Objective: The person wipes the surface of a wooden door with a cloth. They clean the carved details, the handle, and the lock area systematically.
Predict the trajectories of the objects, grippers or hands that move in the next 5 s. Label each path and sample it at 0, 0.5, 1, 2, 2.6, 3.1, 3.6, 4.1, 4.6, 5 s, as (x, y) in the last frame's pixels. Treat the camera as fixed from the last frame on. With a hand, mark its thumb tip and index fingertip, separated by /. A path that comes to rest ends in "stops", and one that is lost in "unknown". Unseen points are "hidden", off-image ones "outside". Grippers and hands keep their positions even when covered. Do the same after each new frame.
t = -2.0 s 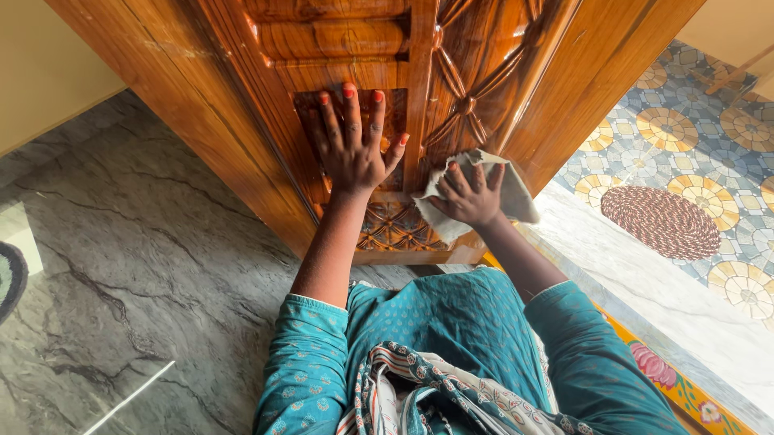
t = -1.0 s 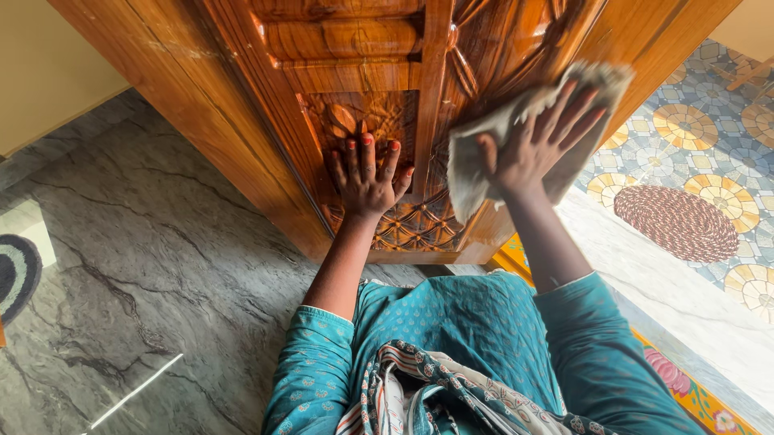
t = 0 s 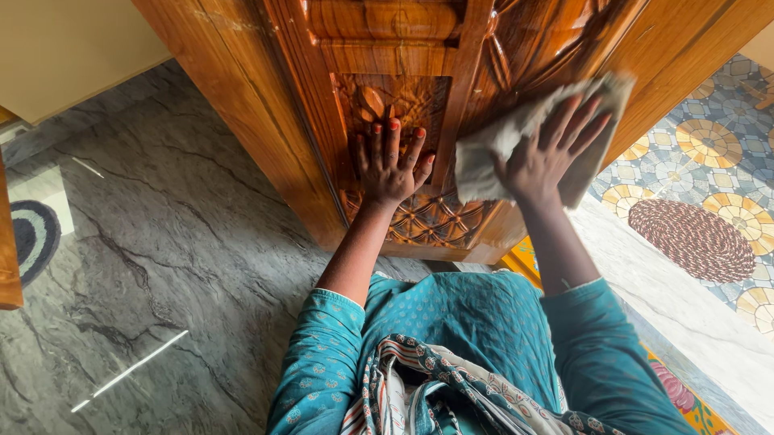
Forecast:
grey-white cleaning cloth: (542, 143) (488, 145) (467, 223) (410, 143) (370, 89) (366, 158) (364, 175) (255, 95) (294, 170) (327, 204)
left hand: (431, 156)/(422, 129) (413, 156)/(414, 133) (424, 155)/(415, 131) (445, 181)/(420, 152) (441, 66)/(339, 18) (405, 140)/(350, 112) (391, 165)/(345, 143) (296, 45)/(218, 12) (329, 148)/(272, 130) (344, 189)/(299, 177)
right hand: (486, 146)/(538, 104) (441, 149)/(474, 101) (449, 222)/(443, 202) (441, 146)/(437, 71) (495, 118)/(526, 76) (496, 118)/(528, 80) (485, 137)/(516, 103) (483, 150)/(515, 121) (485, 154)/(521, 126) (484, 155)/(519, 128)

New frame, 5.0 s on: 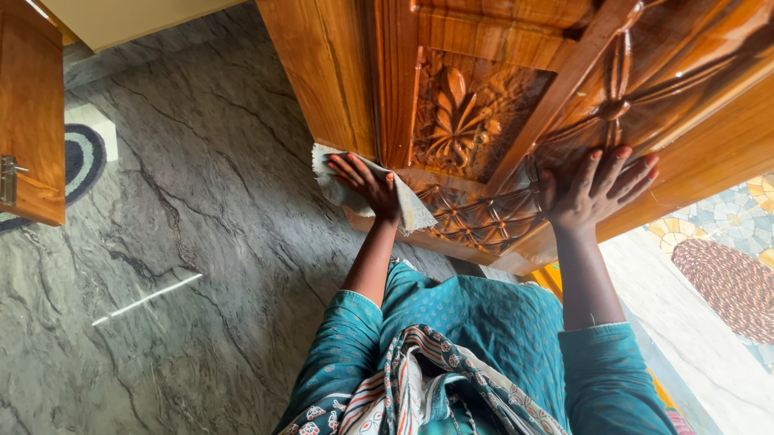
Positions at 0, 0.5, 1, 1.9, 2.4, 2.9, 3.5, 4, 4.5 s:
grey-white cleaning cloth: (369, 187) (431, 193) (567, 127) (525, 211) (536, 198) (726, 103) (661, 191) (538, 162) (452, 132)
left hand: (390, 176)/(347, 154) (474, 190)/(430, 168) (610, 154)/(637, 116) (550, 217)/(570, 202) (560, 199)/(578, 178) outside (695, 232)/(746, 196) (570, 180)/(594, 143) (488, 147)/(478, 99)
right hand: (547, 171)/(596, 152) (548, 168)/(593, 148) (573, 187)/(593, 166) (599, 200)/(630, 185) (605, 203)/(631, 188) (580, 196)/(632, 202) (579, 205)/(621, 196) (573, 214)/(606, 203) (515, 167)/(558, 148)

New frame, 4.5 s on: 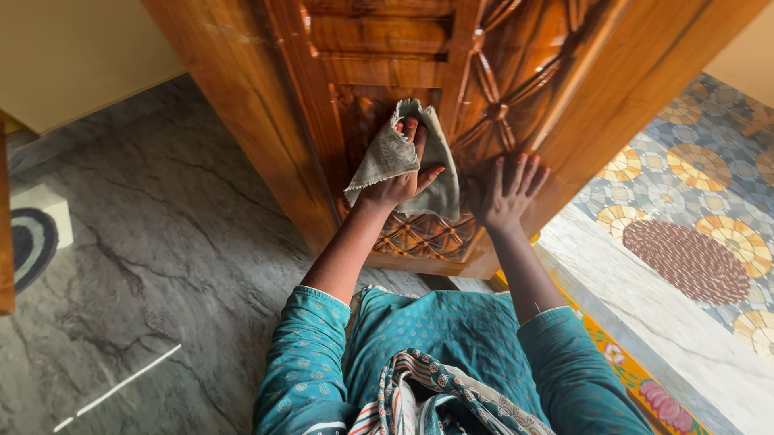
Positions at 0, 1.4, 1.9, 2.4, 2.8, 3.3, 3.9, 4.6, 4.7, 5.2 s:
grey-white cleaning cloth: (405, 160) (353, 221) (419, 225) (486, 239) (496, 250) (422, 238) (340, 236) (428, 238) (446, 235) (527, 232)
left hand: (441, 167)/(420, 127) (370, 211)/(329, 205) (453, 220)/(414, 208) (540, 238)/(523, 217) (521, 258)/(540, 240) (441, 246)/(452, 233) (369, 246)/(341, 217) (451, 242)/(439, 223) (467, 241)/(460, 220) (537, 230)/(555, 213)
right hand: (470, 179)/(502, 156) (478, 223)/(505, 204) (525, 227)/(532, 208) (565, 228)/(566, 222) (551, 224)/(562, 213) (497, 233)/(536, 214) (495, 235)/(533, 216) (499, 236)/(535, 215) (511, 239)/(538, 216) (562, 244)/(580, 225)

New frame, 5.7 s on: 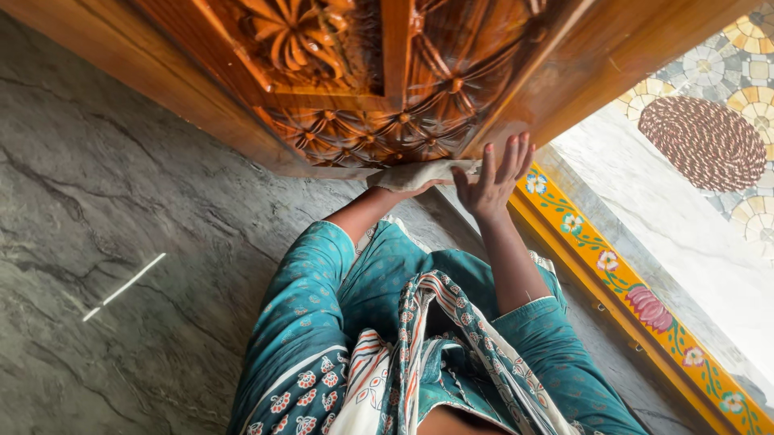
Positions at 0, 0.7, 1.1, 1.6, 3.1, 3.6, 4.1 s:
grey-white cleaning cloth: (421, 175) (299, 137) (236, 121) (292, 155) outside outside outside
left hand: (450, 162)/(463, 151) (327, 152)/(300, 115) (284, 134)/(216, 111) (334, 157)/(288, 140) outside outside outside
right hand: (454, 166)/(490, 143) (426, 167)/(456, 141) (427, 169)/(458, 143) (422, 163)/(461, 146) unknown

